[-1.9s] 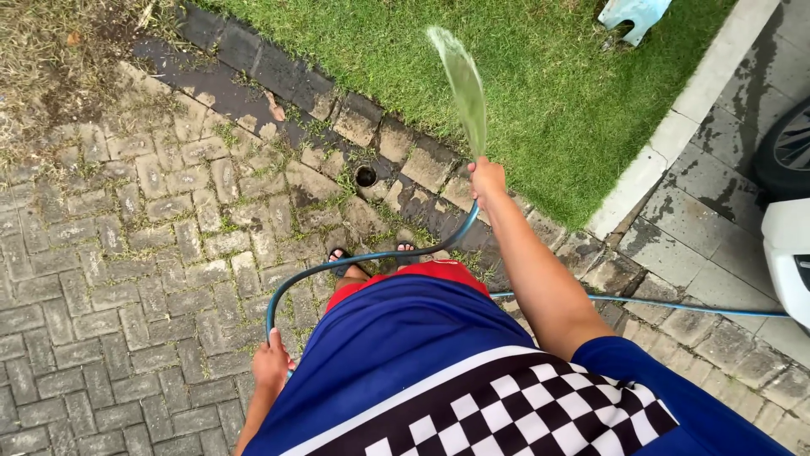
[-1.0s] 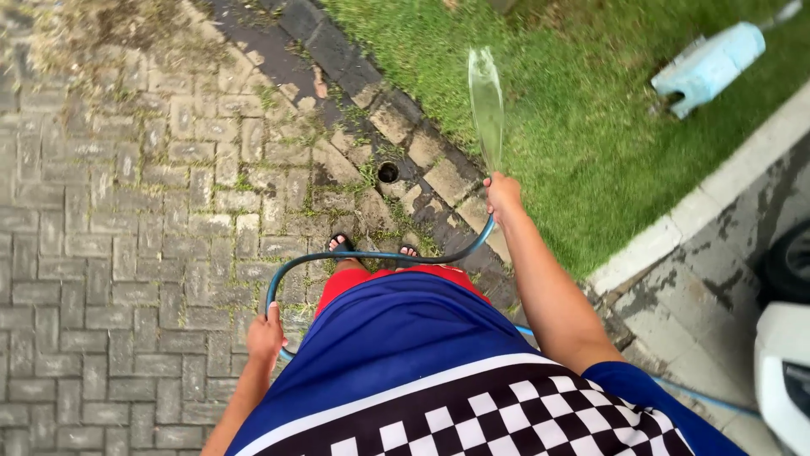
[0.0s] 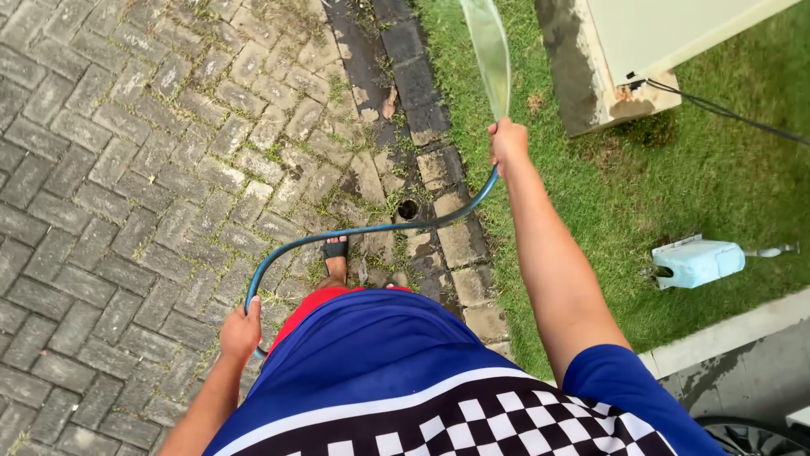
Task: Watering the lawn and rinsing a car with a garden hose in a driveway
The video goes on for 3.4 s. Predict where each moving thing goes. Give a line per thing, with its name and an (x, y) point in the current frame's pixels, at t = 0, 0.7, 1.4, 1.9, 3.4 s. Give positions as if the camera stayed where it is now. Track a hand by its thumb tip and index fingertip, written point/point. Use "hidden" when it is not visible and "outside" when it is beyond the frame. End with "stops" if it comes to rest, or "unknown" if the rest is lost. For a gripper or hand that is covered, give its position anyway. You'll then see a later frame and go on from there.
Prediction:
blue garden hose: (373, 228) (371, 241) (385, 272) (392, 287) (408, 282)
left hand: (260, 298)/(261, 323) (258, 287)/(255, 318) (265, 281)/(259, 309) (277, 271)/(267, 295) (274, 273)/(265, 302)
right hand: (502, 124)/(489, 132) (501, 168)/(488, 175) (517, 255)/(503, 256) (519, 295)/(504, 296) (551, 288)/(538, 285)

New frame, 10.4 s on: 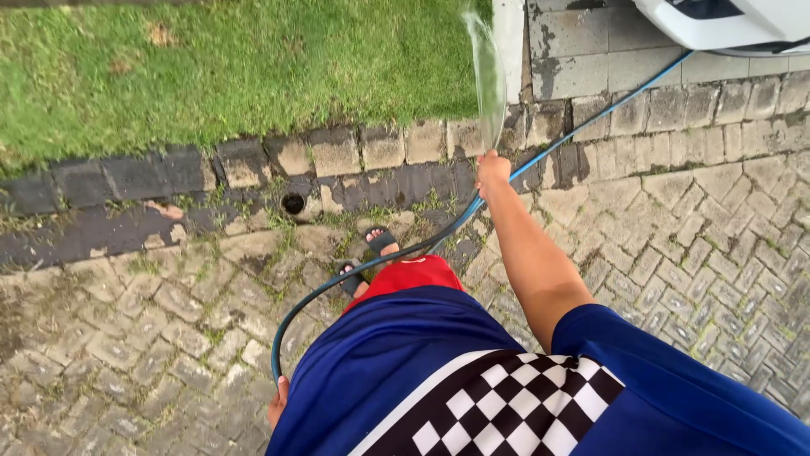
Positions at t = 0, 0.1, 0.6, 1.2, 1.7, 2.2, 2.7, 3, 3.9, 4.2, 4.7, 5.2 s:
blue garden hose: (367, 265) (365, 273) (337, 294) (327, 309) (320, 316) (337, 312) (398, 293) (438, 298) (458, 334) (438, 337) (420, 340) (434, 340)
left hand: (304, 439)/(288, 425) (303, 426)/(288, 412) (272, 387)/(287, 400) (267, 390)/(285, 409) (262, 396)/(284, 415) (268, 405)/(287, 416) (341, 405)/(349, 419) (390, 403)/(397, 416) (421, 422)/(420, 429) (406, 415)/(405, 421) (381, 427)/(387, 438) (384, 421)/(386, 432)
right hand: (485, 162)/(479, 168) (487, 164)/(478, 171) (446, 188)/(432, 197) (400, 207)/(390, 217) (384, 217)/(374, 228) (420, 208)/(410, 211) (499, 168)/(490, 179) (534, 158)/(526, 169) (523, 210)/(518, 223) (488, 225)/(484, 238) (477, 237)/(469, 248) (505, 244)/(495, 255)

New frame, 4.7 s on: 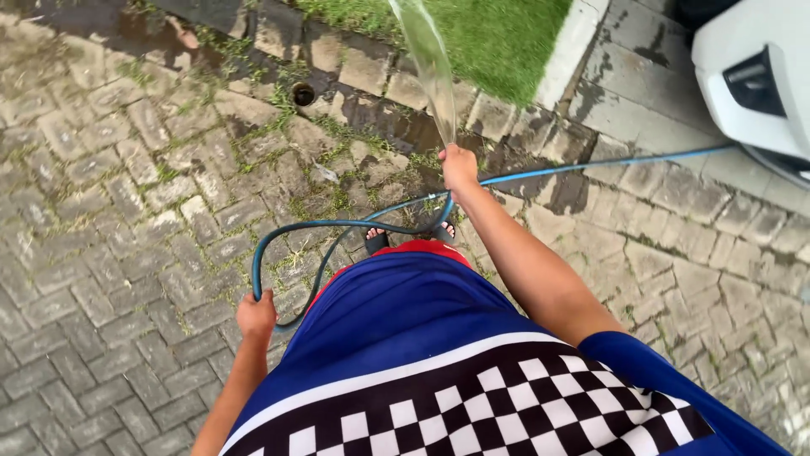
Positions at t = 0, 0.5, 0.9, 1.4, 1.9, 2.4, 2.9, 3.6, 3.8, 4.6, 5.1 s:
blue garden hose: (352, 223) (365, 231) (383, 238) (431, 241) (449, 250) (409, 237) (370, 219) (353, 209) (362, 207) (370, 220) (375, 222)
left hand: (272, 291)/(273, 306) (279, 287)/(275, 301) (289, 288)/(285, 304) (339, 287)/(329, 299) (355, 289)/(343, 300) (327, 272)/(317, 283) (288, 256)/(281, 266) (284, 256)/(279, 268) (280, 258)/(276, 270) (278, 253)/(270, 266) (278, 249)/(266, 262)
right hand: (452, 148)/(440, 158) (474, 170)/(460, 178) (507, 188)/(493, 193) (558, 204)/(544, 208) (574, 208)/(559, 213) (533, 192)/(517, 199) (488, 168)/(474, 177) (449, 143)/(437, 158) (454, 143)/(442, 157) (482, 185)/(468, 190) (504, 197)/(487, 201)

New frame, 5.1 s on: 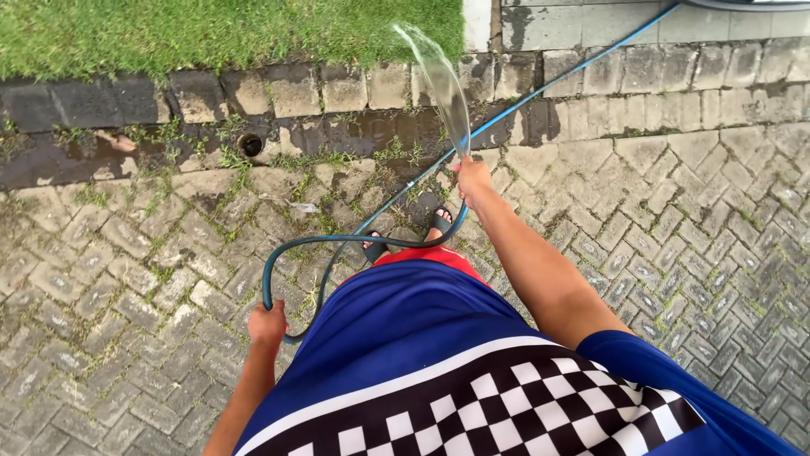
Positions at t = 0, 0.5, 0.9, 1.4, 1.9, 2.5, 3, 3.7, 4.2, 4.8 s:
blue garden hose: (361, 238) (367, 234) (360, 235) (358, 236) (354, 233) (350, 228) (373, 212) (461, 144) (462, 160) (462, 152)
left hand: (286, 302)/(281, 318) (290, 294)/(283, 308) (289, 295)/(283, 307) (287, 300)/(284, 314) (292, 298)/(289, 310) (291, 299)/(291, 312) (299, 282)/(299, 295) (381, 211)/(372, 226) (390, 223)/(379, 239) (390, 226)/(381, 241)
right hand: (468, 162)/(454, 172) (485, 163)/(470, 174) (474, 156)/(460, 168) (456, 149)/(446, 162) (453, 138)/(442, 150) (437, 123)/(426, 134) (476, 108)/(463, 120) (557, 54)/(547, 68) (552, 71)/(541, 85) (554, 43)/(544, 60)

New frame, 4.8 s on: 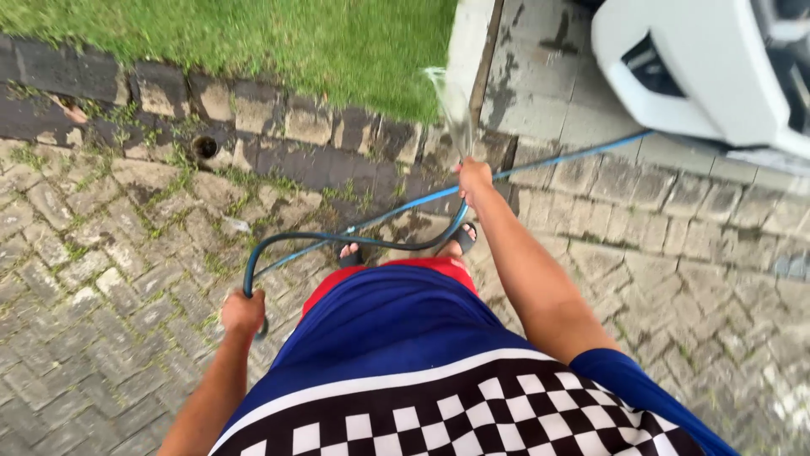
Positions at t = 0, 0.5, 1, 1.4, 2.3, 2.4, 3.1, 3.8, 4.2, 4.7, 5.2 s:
blue garden hose: (352, 238) (416, 195) (468, 140) (503, 57) outside outside outside outside outside outside outside
left hand: (260, 291)/(253, 301) (319, 270)/(312, 288) (374, 226)/(368, 246) (433, 165)/(436, 193) (584, 11)/(592, 45) (583, 6)/(591, 40) outside outside outside outside outside
right hand: (469, 159)/(457, 172) (536, 75)/(522, 91) outside/(563, 5) outside outside outside outside outside outside outside outside

